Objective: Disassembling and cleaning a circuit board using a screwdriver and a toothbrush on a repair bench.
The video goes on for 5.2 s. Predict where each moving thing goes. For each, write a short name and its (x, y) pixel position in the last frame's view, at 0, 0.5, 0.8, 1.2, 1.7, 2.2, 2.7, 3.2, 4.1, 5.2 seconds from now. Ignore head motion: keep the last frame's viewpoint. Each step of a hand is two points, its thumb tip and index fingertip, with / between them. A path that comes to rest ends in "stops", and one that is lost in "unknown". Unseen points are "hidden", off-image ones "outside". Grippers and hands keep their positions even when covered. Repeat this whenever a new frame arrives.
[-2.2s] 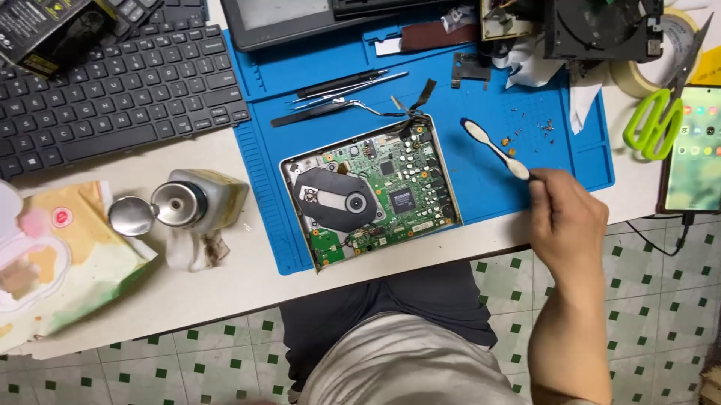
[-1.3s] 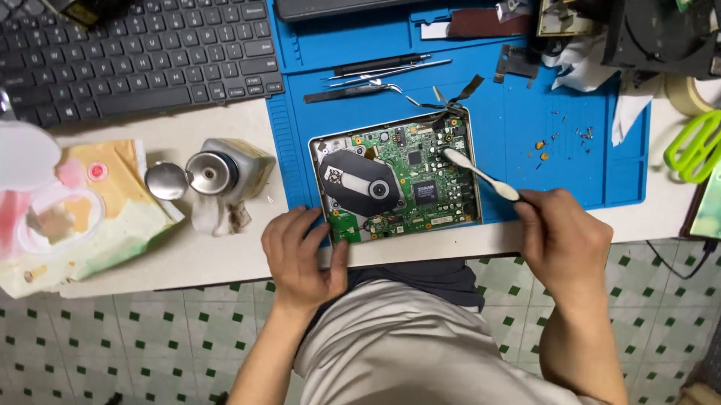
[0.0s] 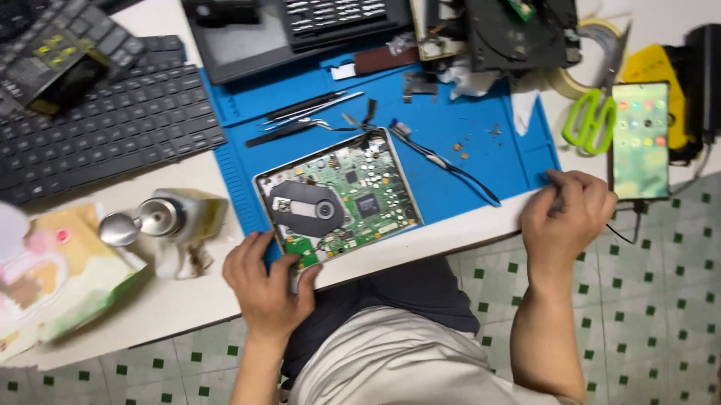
black precision screwdriver: (304, 105) (304, 105) (304, 105) (304, 105) (309, 105) (255, 150) (352, 284) (435, 205) (347, 172) (337, 170)
left hand: (317, 265)/(295, 259) (284, 199)/(278, 184) (281, 128)/(291, 106) (276, 127)/(283, 112) (271, 128)/(276, 100) (247, 179)/(250, 159) (357, 302)/(362, 271) (294, 257)/(288, 242) (275, 233)/(277, 222) (273, 231)/(275, 221)
right hand: (557, 190)/(543, 174) (438, 167)/(416, 160) (450, 177)/(427, 173) (463, 177)/(443, 177) (468, 177)/(449, 173) (447, 202)/(427, 202) (363, 253)/(359, 240) (404, 202)/(415, 196) (338, 185)/(363, 148) (326, 181)/(344, 153)

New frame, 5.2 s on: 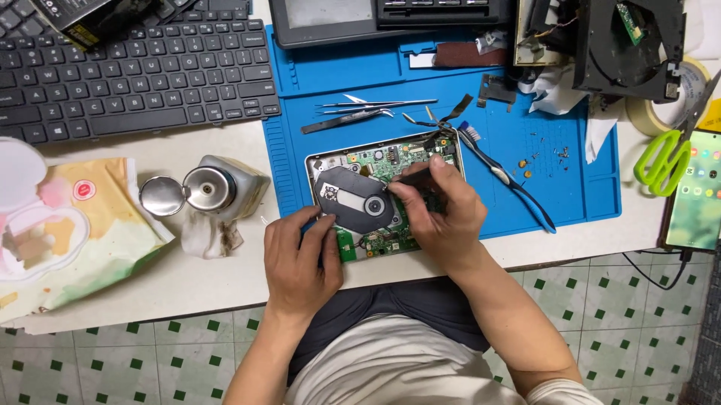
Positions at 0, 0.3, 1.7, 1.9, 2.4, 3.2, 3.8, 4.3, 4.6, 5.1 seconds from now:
black precision screwdriver: (417, 177) (415, 183) (409, 190) (401, 193) (410, 177) (510, 189) (621, 197) stops
left hand: (329, 229)/(333, 218) (328, 231)/(332, 217) (328, 232)/(332, 219) (328, 232)/(332, 219) (328, 231)/(332, 218) (473, 205)/(472, 199) (520, 161)/(528, 163) (559, 146)/(553, 164) (556, 148)/(554, 160) (589, 141)/(590, 148)
right hand: (397, 185)/(435, 161) (397, 190)/(435, 168) (389, 195)/(417, 182) (386, 195)/(408, 184) (397, 184)/(428, 152) (496, 193)/(569, 166) (630, 192)/(688, 200) (634, 193)/(691, 201) stops

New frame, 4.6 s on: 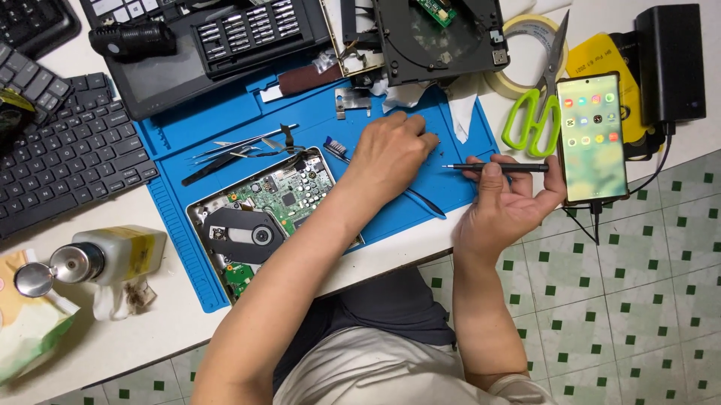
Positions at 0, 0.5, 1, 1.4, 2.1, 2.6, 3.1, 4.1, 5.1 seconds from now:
black precision screwdriver: (501, 166) (503, 166) (449, 201) (321, 249) (280, 250) (279, 257) (329, 226) stops
black optical disc drive mechanism: (242, 235) (242, 235) (242, 235) (242, 235) (242, 235) (242, 235) (254, 236) (273, 247) (259, 249)
left hand: (420, 137)/(423, 148) (410, 131)/(414, 136) (194, 289)/(209, 269) (232, 283)/(248, 264) (240, 277)/(250, 267) (242, 278)/(253, 266) (245, 275)/(250, 225) (256, 278)/(257, 235) (248, 283)/(236, 250)
right hand: (496, 163)/(552, 158) (499, 161)/(556, 159) (443, 194)/(491, 203) (316, 250)/(348, 243) (281, 251)/(294, 234) (277, 258)/(282, 247) (323, 226)/(371, 206) stops

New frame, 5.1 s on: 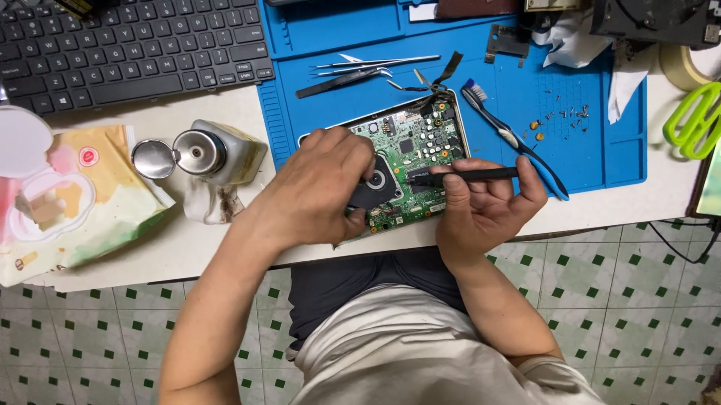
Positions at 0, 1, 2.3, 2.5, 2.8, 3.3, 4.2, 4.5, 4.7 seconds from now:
black precision screwdriver: (466, 175) hidden hidden hidden hidden hidden hidden (480, 201) (481, 198)
black optical disc drive mechanism: (370, 183) (345, 170) (360, 181) (353, 178) (353, 181) (358, 186) (347, 180) (347, 175) (346, 173)
left hand: (355, 216)/(361, 178) (331, 205)/(311, 185) (343, 185)/(324, 154) (334, 174)/(327, 155) (332, 177)/(325, 151) (338, 188)/(331, 160) (336, 198)/(328, 182) (335, 189)/(327, 178) (334, 187)/(327, 179)
right hand: (453, 174)/(527, 163) (360, 204)/(353, 144) (370, 214)/(377, 151) (419, 206)/(417, 177) (420, 206)/(425, 186) (426, 203)/(427, 188) (396, 206)/(379, 176) (393, 204)/(378, 180) (389, 205)/(379, 181)

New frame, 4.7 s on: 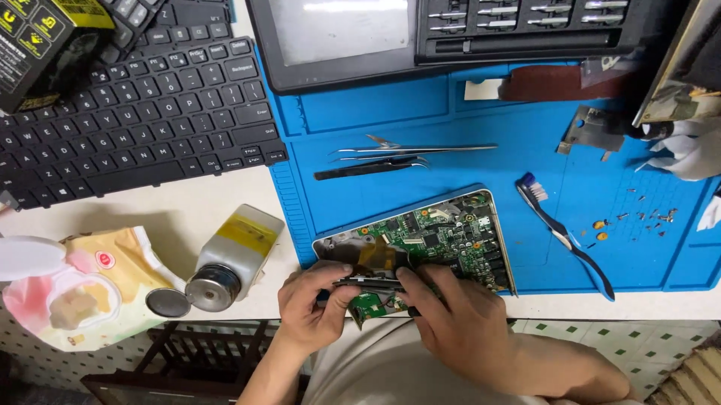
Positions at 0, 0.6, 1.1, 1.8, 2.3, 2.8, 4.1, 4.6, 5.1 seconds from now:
black precision screwdriver: (512, 328) (517, 330) hidden hidden hidden hidden (513, 252) stops
black optical disc drive mechanism: (367, 282) (369, 282) (383, 284) (394, 281) (395, 293) (388, 293) (392, 287) (385, 283) (382, 285)
left hand: (355, 290)/(347, 273) (352, 287)/(343, 269) (363, 253)/(357, 244) (376, 263)/(374, 254) (371, 257)/(382, 259) (361, 254)/(362, 248) (383, 285)/(370, 267) stops
right hand: (411, 300)/(403, 275) (419, 295)/(393, 266) (413, 296)/(402, 275) (414, 303)/(407, 276) (418, 304)/(410, 285) (429, 305)/(408, 286) (596, 340)/(593, 313) unknown

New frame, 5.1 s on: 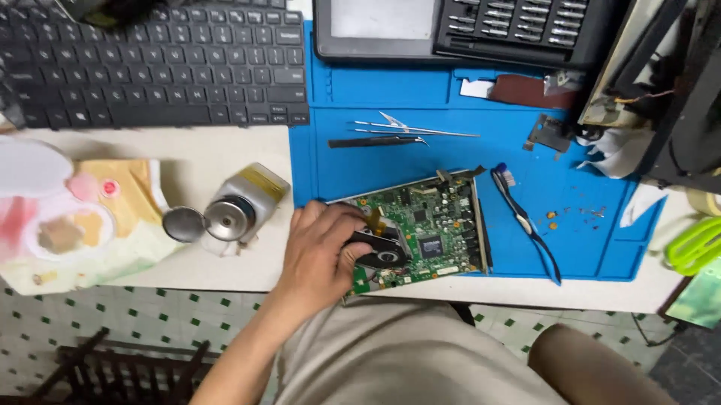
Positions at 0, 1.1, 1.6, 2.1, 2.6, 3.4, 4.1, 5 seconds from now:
straight silver tweezers: (416, 130) (562, 246) (461, 291) (443, 239) (417, 237) (415, 227) (412, 220) (413, 147)
right hand: (643, 286)/(623, 250) (603, 274)/(592, 255) (466, 298)/(471, 286) (465, 258)/(456, 242) (480, 248)/(427, 220) (481, 229)/(429, 215) (473, 223)/(430, 212) (444, 178)/(435, 202)

